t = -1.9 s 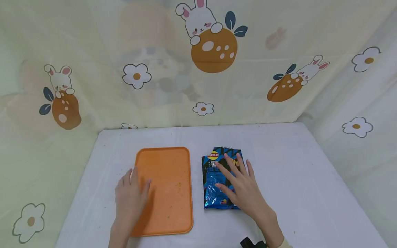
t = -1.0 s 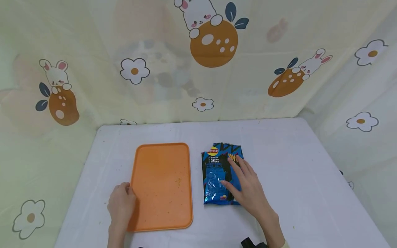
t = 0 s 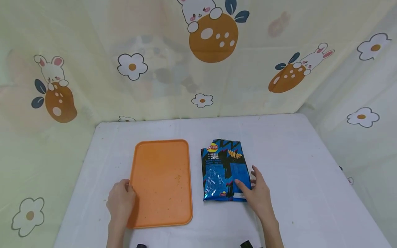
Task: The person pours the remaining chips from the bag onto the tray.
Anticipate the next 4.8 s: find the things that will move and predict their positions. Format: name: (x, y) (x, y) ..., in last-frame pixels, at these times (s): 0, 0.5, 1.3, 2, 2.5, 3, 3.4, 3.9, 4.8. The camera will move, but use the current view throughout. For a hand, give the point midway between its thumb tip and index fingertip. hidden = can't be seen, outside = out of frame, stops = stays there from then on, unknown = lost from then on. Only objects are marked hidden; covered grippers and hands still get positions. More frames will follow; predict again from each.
blue chip bag: (225, 172) (225, 171) (223, 172) (223, 169) (221, 169) (223, 159) (219, 154) (207, 153) (200, 152)
right hand: (250, 171) (251, 175) (248, 179) (248, 175) (245, 176) (246, 170) (244, 168) (233, 167) (227, 157)

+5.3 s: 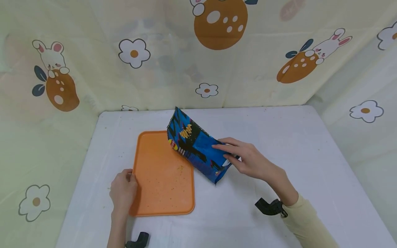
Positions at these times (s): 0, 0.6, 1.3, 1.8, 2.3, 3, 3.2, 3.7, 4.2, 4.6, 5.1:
blue chip bag: (198, 145) (190, 152) (186, 154) (186, 155) (185, 156) (185, 155) (186, 155) (183, 151) (186, 153) (184, 151) (187, 152)
right hand: (225, 151) (215, 154) (208, 153) (206, 153) stops

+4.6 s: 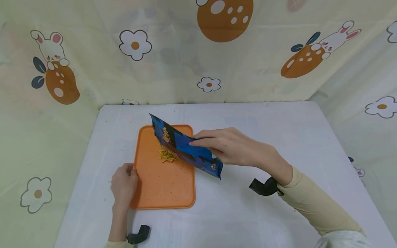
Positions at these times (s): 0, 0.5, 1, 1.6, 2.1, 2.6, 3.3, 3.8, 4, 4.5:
blue chip bag: (185, 147) (189, 148) (189, 148) (188, 146) (188, 144) (191, 142) (205, 144) (222, 146) (233, 146) (259, 149)
right hand: (206, 147) (207, 146) (207, 145) (208, 144) (210, 142) (215, 142) (232, 148) (248, 152) (258, 154) (282, 156)

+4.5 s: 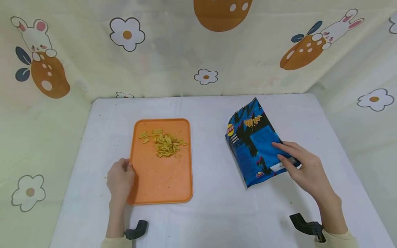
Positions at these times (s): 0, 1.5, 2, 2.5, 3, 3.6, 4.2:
blue chip bag: (257, 143) (257, 142) (248, 142) (238, 140) (230, 152) (226, 154) (227, 154)
right hand: (280, 151) (275, 153) (259, 157) (237, 164) (216, 170) (209, 174) (208, 179)

